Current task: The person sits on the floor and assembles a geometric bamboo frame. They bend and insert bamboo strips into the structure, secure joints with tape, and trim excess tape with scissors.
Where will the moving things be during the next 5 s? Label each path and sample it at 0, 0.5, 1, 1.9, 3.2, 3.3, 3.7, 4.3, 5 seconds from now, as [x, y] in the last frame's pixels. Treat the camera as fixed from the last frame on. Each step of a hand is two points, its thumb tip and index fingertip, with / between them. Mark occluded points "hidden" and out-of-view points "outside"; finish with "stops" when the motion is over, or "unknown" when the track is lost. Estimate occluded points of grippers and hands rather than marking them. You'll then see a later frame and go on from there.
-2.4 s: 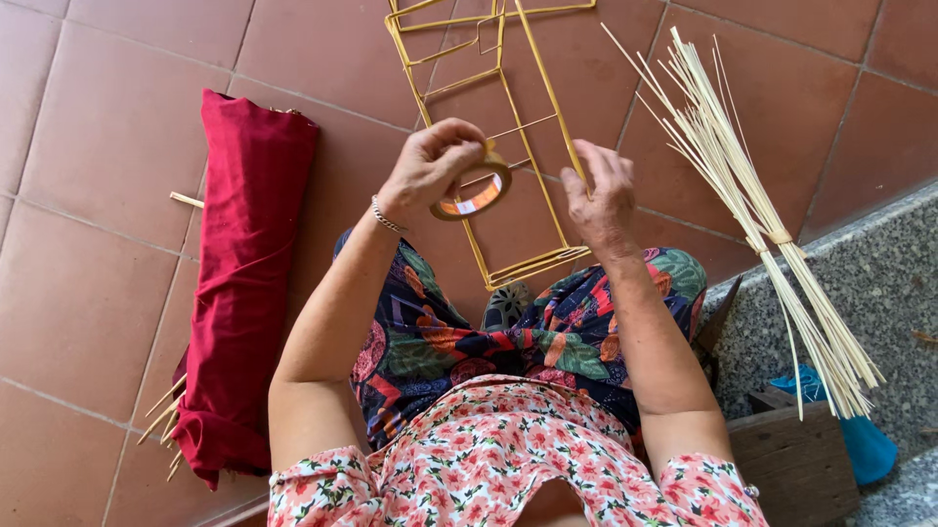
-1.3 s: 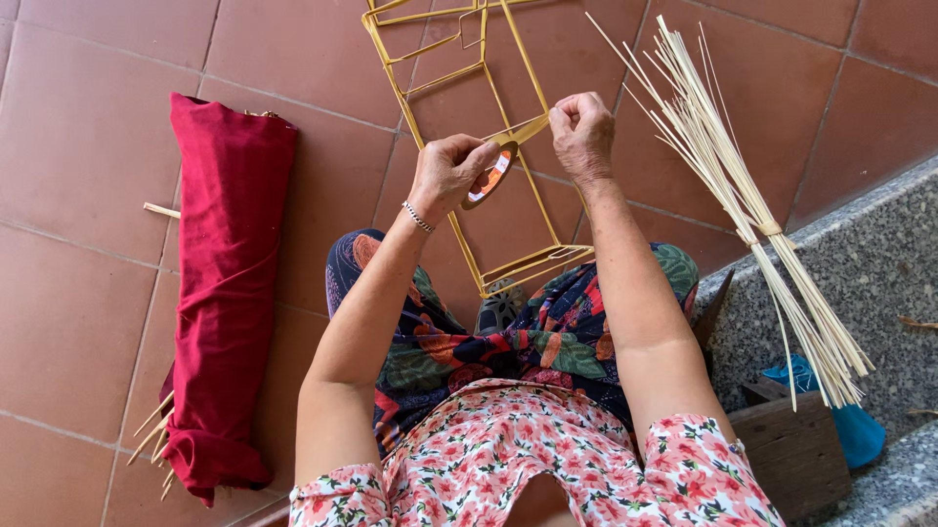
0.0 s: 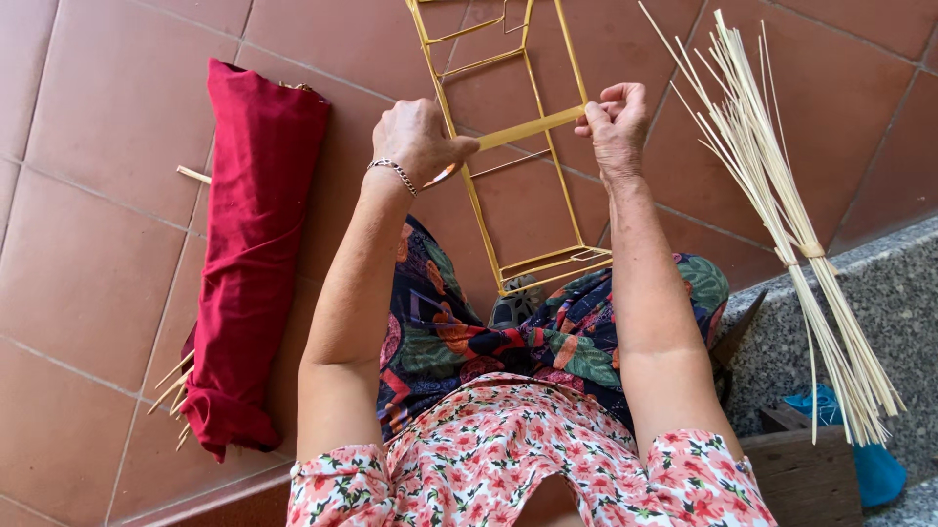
yellow taped bamboo frame: [510, 139] [508, 138] [509, 138] [500, 129] [487, 150] [487, 146] [496, 144] [498, 146] [484, 144]
roll of yellow tape: [437, 171] [413, 176] [393, 180] [433, 154] [512, 161] [494, 164] [397, 176] [346, 180] [343, 175]
left hand: [471, 148]/[442, 151] [465, 146]/[434, 135] [462, 157]/[456, 152] [420, 147]/[425, 144] [512, 145]/[510, 156] [502, 146]/[494, 157] [410, 155]/[392, 161] [418, 162]/[392, 152] [418, 170]/[409, 165]
right hand: [591, 103]/[607, 92] [587, 99]/[586, 96] [563, 114]/[564, 112] [448, 144]/[450, 135] [569, 136]/[577, 141] [572, 137]/[580, 143] [580, 134]/[590, 139] [581, 134]/[596, 125] [555, 148]/[567, 148]

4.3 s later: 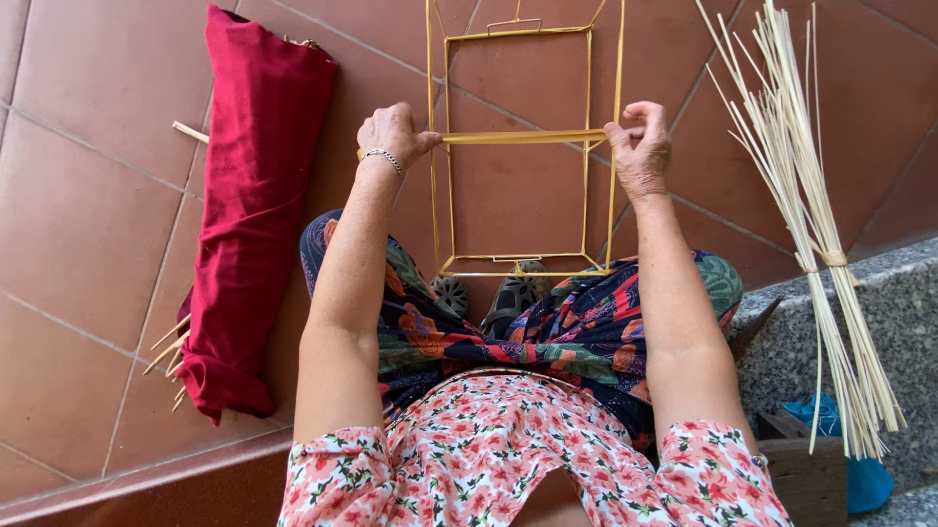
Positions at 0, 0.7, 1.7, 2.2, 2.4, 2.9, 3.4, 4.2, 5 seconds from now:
yellow taped bamboo frame: [522, 129] [507, 127] [527, 127] [531, 117] [493, 116] [527, 117] [534, 121] [529, 121] [533, 94]
roll of yellow tape: [363, 154] [359, 148] [423, 148] [430, 147] [447, 114] [501, 126] [438, 134] [401, 121] [418, 162]
left hand: [439, 140]/[412, 128] [437, 149]/[427, 143] [431, 155]/[415, 102] [435, 122]/[423, 154] [430, 87]/[433, 122] [519, 104]/[507, 114] [474, 119]/[432, 105] [469, 120]/[465, 116] [499, 126]/[481, 130]
right hand: [608, 122]/[624, 114] [580, 135]/[592, 136] [441, 148]/[443, 144] [462, 109]/[470, 114] [518, 81]/[524, 94] [591, 104]/[608, 90] [599, 107]/[621, 90] [593, 115]/[593, 120] [552, 144]/[556, 137]

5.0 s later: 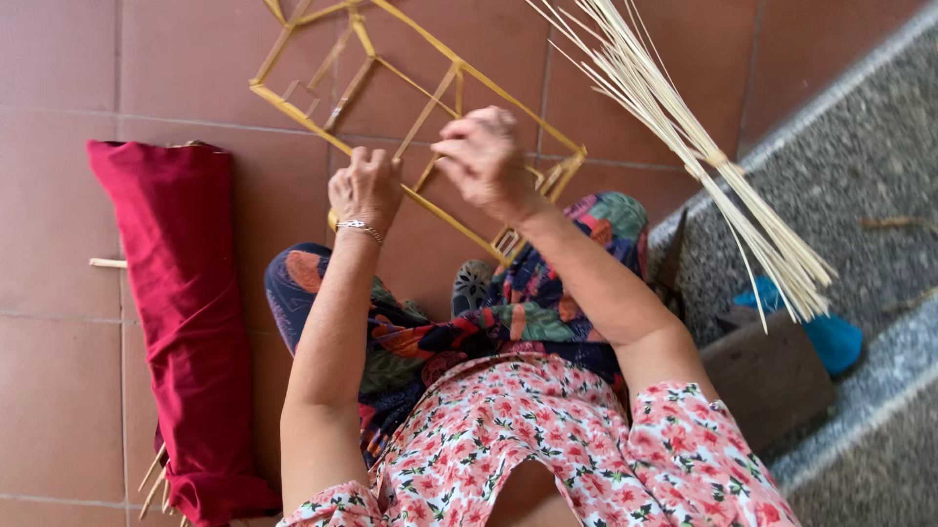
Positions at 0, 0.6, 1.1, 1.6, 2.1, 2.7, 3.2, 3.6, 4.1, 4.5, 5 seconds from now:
yellow taped bamboo frame: [418, 117] [408, 109] [436, 110] stops
roll of yellow tape: [336, 218] [392, 178] [392, 193] [390, 177] [396, 190] [401, 202] [403, 203] [441, 207] [520, 234] [510, 263] [492, 212]
black scissors: [670, 271] [671, 247] [675, 221] [447, 203] [417, 187] [515, 180] [690, 230] [685, 243] [700, 259] stops
left hand: [398, 158]/[384, 167] [382, 161]/[342, 126] [389, 151]/[381, 161] [385, 160]/[386, 159] [392, 159]/[392, 160] [398, 167]/[398, 167] [392, 167]/[394, 167] [418, 172]/[417, 172] [516, 199]/[524, 200] [516, 233]/[529, 228] [525, 245]/[522, 234]
right hand: [443, 157]/[443, 150] [647, 279]/[673, 261] [670, 235]/[689, 214] [474, 206]/[487, 222] [425, 178]/[456, 203] [532, 206]/[528, 178] [674, 244]/[698, 233] [659, 259]/[694, 246] [655, 216]/[658, 201] [553, 254]/[530, 229] [535, 235]/[540, 238]

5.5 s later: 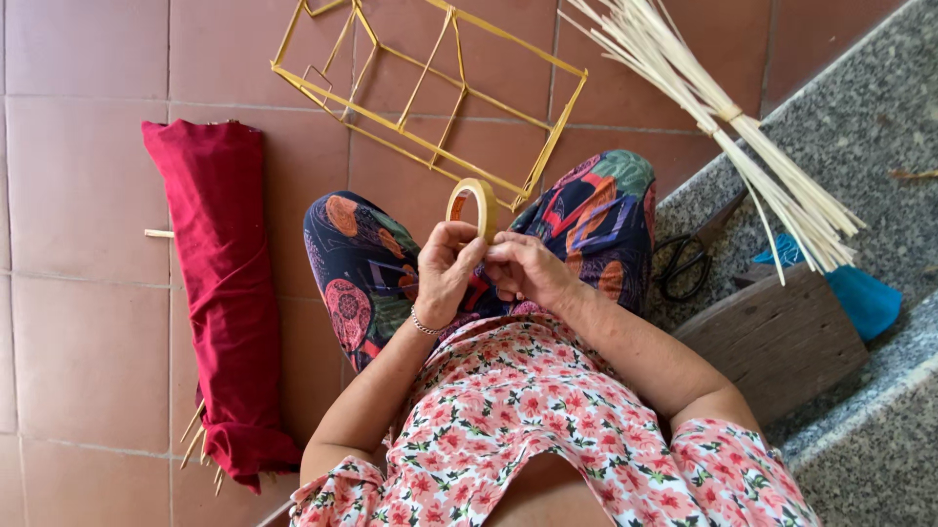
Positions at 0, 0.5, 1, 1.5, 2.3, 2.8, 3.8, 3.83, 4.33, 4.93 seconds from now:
yellow taped bamboo frame: [429, 91] [429, 91] [429, 91] [429, 91] [385, 73] [401, 56] [396, 118] [396, 116] [404, 110] [388, 92]
roll of yellow tape: [471, 214] [470, 217] [484, 207] [505, 201] outside outside hidden hidden hidden hidden
left hand: [480, 241]/[476, 231] [460, 250]/[461, 240] [471, 240]/[471, 227] [454, 194]/[473, 186] [494, 171]/[485, 170] [448, 136]/[444, 145] [305, 112]/[299, 115] [304, 110]/[297, 113] [296, 36]/[303, 53] [201, 74]/[173, 62]
right hand: [496, 249]/[493, 253] [479, 258]/[471, 285] [490, 248]/[471, 275] [535, 207]/[536, 196] outside outside [453, 30]/[465, 32] [453, 27]/[466, 32] [457, 54]/[458, 55] [487, 89]/[474, 97]

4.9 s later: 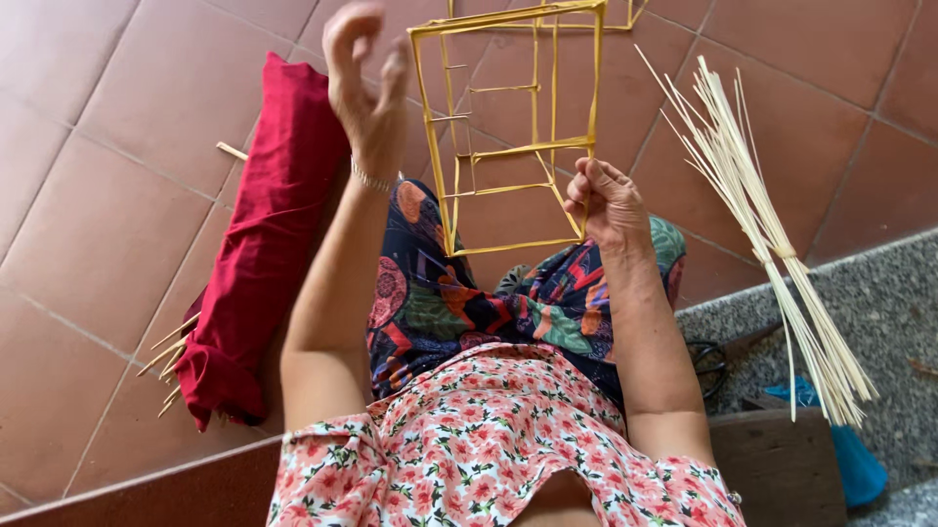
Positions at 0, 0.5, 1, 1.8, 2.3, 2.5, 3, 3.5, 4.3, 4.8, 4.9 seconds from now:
yellow taped bamboo frame: [507, 129] [517, 126] [504, 70] [455, 0] outside outside [478, 47] [463, 85] [422, 93] [413, 88] [413, 88]
left hand: [401, 48]/[385, 29] [429, 138]/[442, 143] [432, 105]/[445, 119] [375, 25]/[384, 46] [352, 38]/[370, 61] [414, 75]/[408, 53] [439, 103]/[437, 95] [436, 112]/[433, 115] [435, 117]/[422, 116] [406, 126]/[393, 139] [409, 128]/[390, 144]
right hand: [597, 160]/[582, 162] [594, 156]/[590, 164] [583, 80]/[580, 104] [505, 41]/[520, 16] [461, 90]/[476, 86] [482, 76]/[496, 80] [496, 79]/[502, 84] [547, 70]/[545, 64] [455, 140]/[459, 152] [466, 175]/[463, 168] [466, 176]/[465, 171]

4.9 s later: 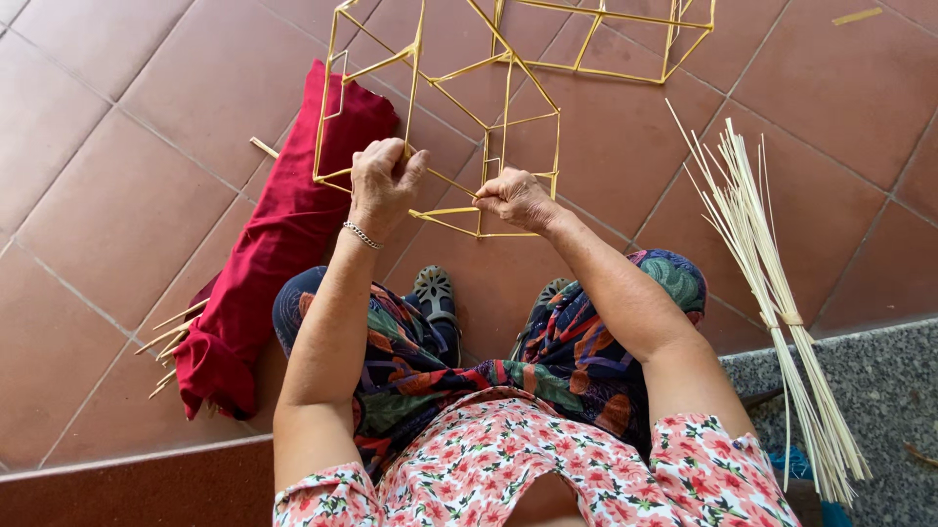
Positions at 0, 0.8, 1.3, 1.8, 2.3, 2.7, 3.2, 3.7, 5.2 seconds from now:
yellow taped bamboo frame: [437, 111] [466, 96] [486, 98] [466, 52] [554, 46] [550, 76] [469, 107] [464, 114] [393, 47]
left hand: [425, 156]/[404, 169] [346, 122]/[351, 143] [352, 127]/[357, 143] [397, 157]/[385, 174] [388, 149]/[360, 112] [475, 98]/[463, 64] [398, 53]/[412, 79] [462, 99]/[453, 108] [441, 145]/[453, 142]
right hand: [477, 207]/[477, 200] [520, 158]/[523, 161] [522, 160]/[521, 163] [514, 170]/[511, 158] [514, 161]/[524, 157] [505, 183]/[514, 180] [483, 228]/[490, 217] [541, 100]/[520, 103] [636, 89]/[633, 100]

